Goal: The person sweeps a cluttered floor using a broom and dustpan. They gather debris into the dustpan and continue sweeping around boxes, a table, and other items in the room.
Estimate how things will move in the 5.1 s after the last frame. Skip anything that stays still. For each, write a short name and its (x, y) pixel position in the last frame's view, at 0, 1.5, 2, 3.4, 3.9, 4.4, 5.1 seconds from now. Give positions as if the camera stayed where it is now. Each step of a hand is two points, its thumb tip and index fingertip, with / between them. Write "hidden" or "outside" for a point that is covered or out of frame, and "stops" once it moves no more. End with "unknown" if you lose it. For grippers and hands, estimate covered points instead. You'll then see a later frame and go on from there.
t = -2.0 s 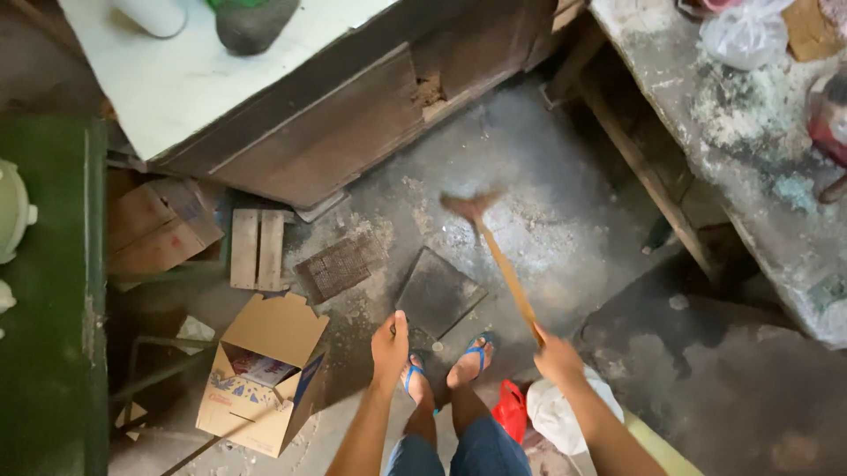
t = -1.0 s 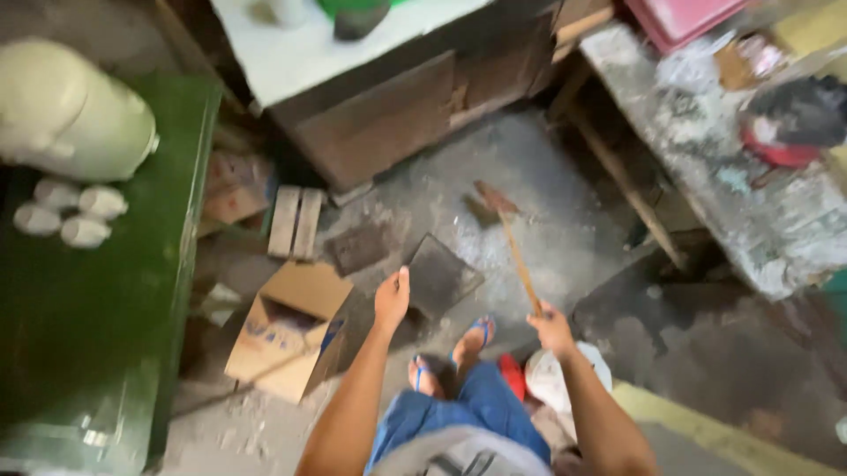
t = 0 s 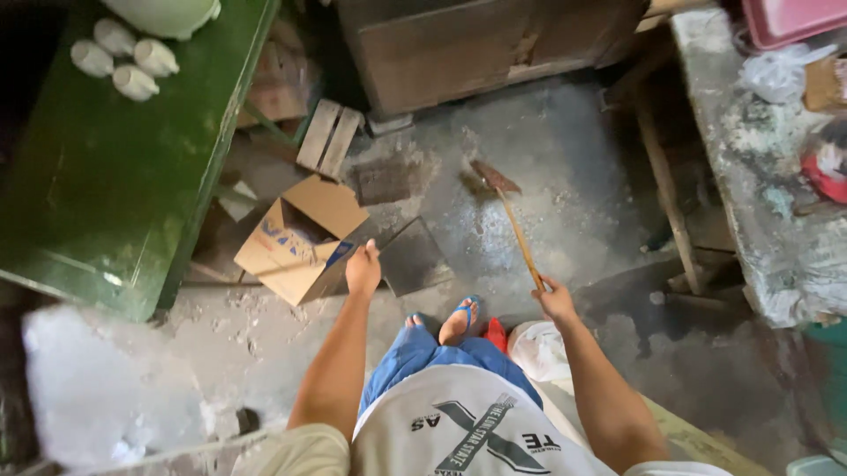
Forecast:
wooden-handled broom: (511, 218) (475, 165) (474, 154) (601, 115) (573, 103) (566, 130) (548, 126)
black long-handled dustpan: (412, 258) (388, 246) (413, 255) stops
left hand: (370, 242)/(375, 255) (344, 236)/(338, 243) (368, 166)/(364, 163) (501, 83)/(495, 71) (485, 84)/(485, 79) (488, 71)/(493, 72) (483, 67)/(492, 71)
right hand: (528, 292)/(537, 276) (496, 227)/(507, 216) (493, 213)/(502, 202) (577, 171)/(586, 165) (555, 137)/(560, 139) (585, 197)/(583, 184) (558, 190)/(563, 169)

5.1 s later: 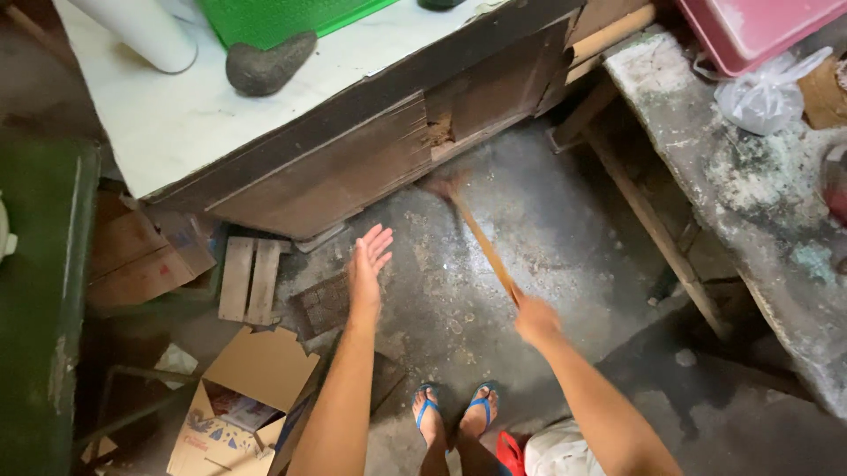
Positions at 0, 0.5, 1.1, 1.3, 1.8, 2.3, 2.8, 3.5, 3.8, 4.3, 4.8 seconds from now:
wooden-handled broom: (482, 239) (538, 186) (497, 268) (537, 209) (506, 275) (591, 239) (568, 269) (543, 301) (640, 287) (562, 315) (582, 306)
left hand: (357, 239)/(379, 225) (362, 242)/(382, 228) (367, 231)/(390, 218) (370, 233)/(393, 220) (379, 235)/(405, 224) (392, 237)/(413, 225) (416, 229)/(430, 216) (454, 239)/(464, 225) (461, 242)/(468, 227) (470, 245)/(476, 230) (493, 247)/(501, 232)
right hand: (516, 325)/(515, 290) (544, 253)/(547, 230) (545, 371)/(539, 342) (552, 287)/(556, 267) (537, 385)/(530, 345) (575, 295)/(577, 290) (585, 368)/(590, 356) (562, 397)/(569, 366) (612, 349)/(623, 337) (565, 416)/(577, 388) (557, 388)/(559, 381)

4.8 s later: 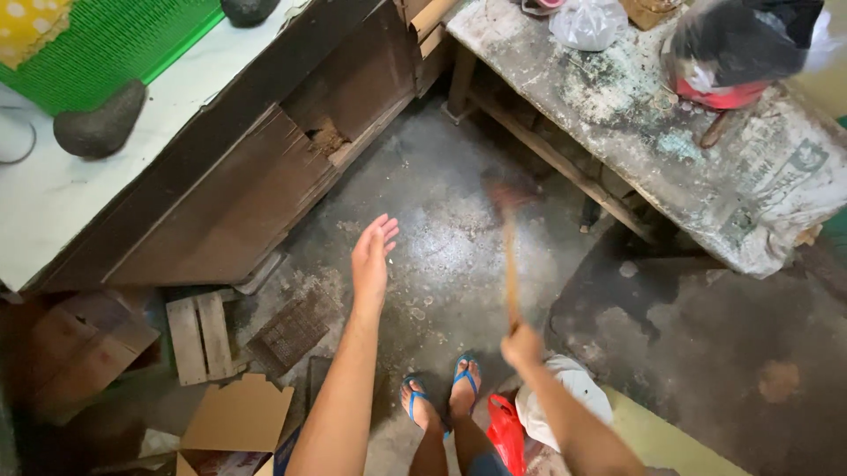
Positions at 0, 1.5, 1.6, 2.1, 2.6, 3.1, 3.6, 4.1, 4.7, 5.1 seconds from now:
wooden-handled broom: (510, 258) (538, 254) (508, 266) (572, 261) (469, 277) (522, 281) (503, 294) (486, 301) (571, 318) (498, 319)
left hand: (376, 230)/(384, 215) (419, 227)/(424, 213) (424, 226)/(429, 212) (372, 236)/(380, 220) (346, 253)/(360, 244) (311, 267)/(324, 257) (333, 268)/(348, 259) (379, 273)/(392, 266) (396, 276)/(408, 268) (409, 274)/(421, 268)
right hand: (509, 339)/(512, 333) (528, 329)/(535, 324) (511, 352)/(514, 345) (549, 336)/(569, 312) (471, 355)/(485, 335) (498, 334)/(503, 330) (482, 381)/(498, 365) (466, 368)/(479, 357) (547, 370)/(553, 369) (490, 410)/(501, 392)

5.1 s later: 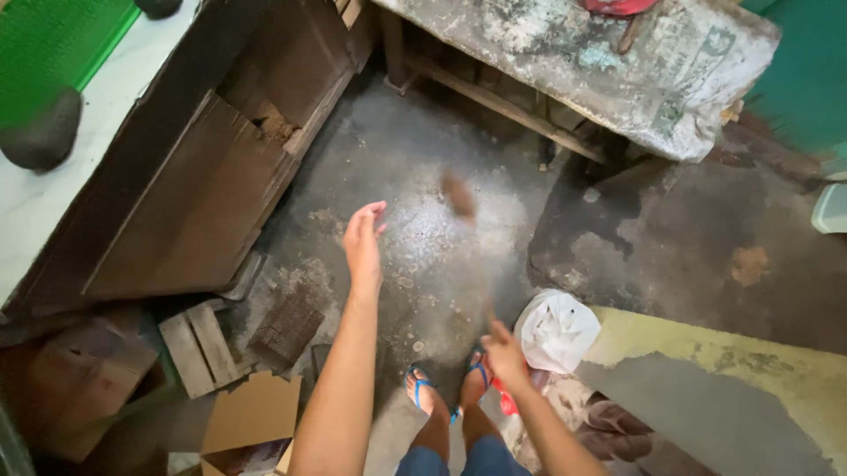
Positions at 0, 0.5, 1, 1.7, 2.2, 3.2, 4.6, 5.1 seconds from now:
wooden-handled broom: (475, 258) (481, 270) (557, 274) (529, 234) (467, 251) (394, 206) (346, 357) (331, 352)
rusty wire mesh cage: (285, 329) (285, 329) (285, 329) (285, 329) (285, 329) (285, 329) (285, 329) (258, 344)
left hand: (369, 212)/(380, 205) (392, 214)/(403, 208) (402, 219)/(413, 212) (382, 225)/(392, 219) (338, 254)/(346, 243) (216, 332)/(225, 315) (115, 443)/(131, 414) (111, 469)/(125, 438)
right hand: (485, 341)/(493, 324) (469, 347)/(477, 339) (542, 347)/(553, 331) (538, 311)/(539, 291) (492, 320)/(500, 306) (423, 276)/(431, 266) (420, 396)/(408, 371) (408, 390)/(393, 366)

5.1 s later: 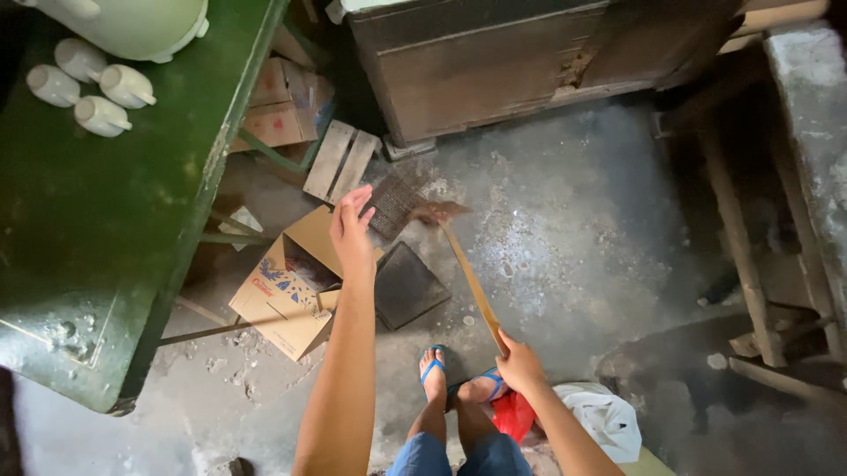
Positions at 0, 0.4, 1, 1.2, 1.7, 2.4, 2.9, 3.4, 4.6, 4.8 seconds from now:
wooden-handled broom: (467, 271) (457, 270) (450, 272) (444, 272) (493, 274) (520, 271) (599, 209) (517, 283) (641, 312) (677, 334)
left hand: (348, 202)/(368, 191) (342, 199)/(364, 190) (340, 201)/(357, 189) (336, 204)/(357, 191) (363, 208)/(381, 199) (394, 195)/(412, 189) (411, 197)/(429, 194) (415, 205)/(435, 200) (492, 224)/(510, 222) (507, 236)/(525, 234)
right hand: (501, 356)/(499, 328) (485, 359)/(484, 327) (486, 361)/(485, 331) (473, 354)/(472, 325) (528, 374)/(534, 345) (534, 353)/(539, 331) (579, 280)/(591, 265) (542, 369)/(546, 350) (613, 405)/(619, 398) (637, 391)/(643, 390)

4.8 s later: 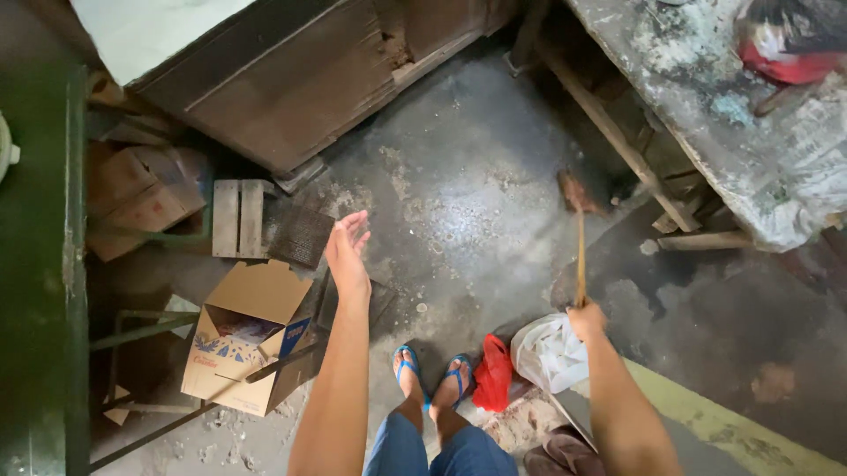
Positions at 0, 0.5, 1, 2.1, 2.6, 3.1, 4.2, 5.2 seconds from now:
wooden-handled broom: (581, 241) (480, 278) (553, 273) (438, 278) (529, 290) (517, 280) (487, 319) (399, 256)
left hand: (338, 225)/(360, 216) (327, 222)/(351, 213) (268, 244)/(291, 235) (314, 221)/(334, 213) (304, 232)/(324, 224) (289, 238)/(310, 230) (282, 254)/(304, 243) (170, 309)/(188, 299)
right hand: (567, 306)/(575, 303) (490, 363)/(494, 356) (536, 335)/(543, 330) (441, 352)/(453, 342) (500, 351)/(506, 347) (494, 372)/(500, 366) (458, 390)/(458, 387) (420, 339)/(425, 337)

